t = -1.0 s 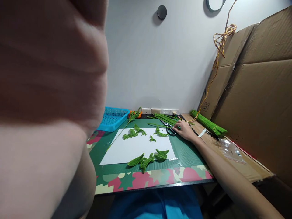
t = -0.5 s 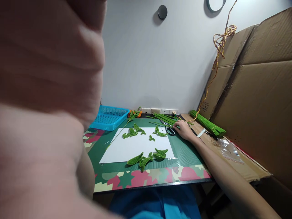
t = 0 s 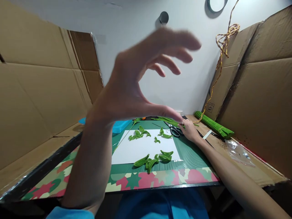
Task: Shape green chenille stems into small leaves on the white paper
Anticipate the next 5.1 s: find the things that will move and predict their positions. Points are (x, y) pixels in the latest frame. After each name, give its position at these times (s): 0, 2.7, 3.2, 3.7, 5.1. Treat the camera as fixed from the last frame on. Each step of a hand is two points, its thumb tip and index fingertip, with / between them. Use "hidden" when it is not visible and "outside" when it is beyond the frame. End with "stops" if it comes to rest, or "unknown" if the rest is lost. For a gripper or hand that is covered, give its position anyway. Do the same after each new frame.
single green chenille stem: (166, 127) (166, 127) (166, 127) (178, 126) (170, 128)
right hand: (179, 124)/(179, 126) (175, 127)/(175, 129) (175, 127)/(176, 129) (175, 126)/(176, 128) (170, 129)/(168, 132)

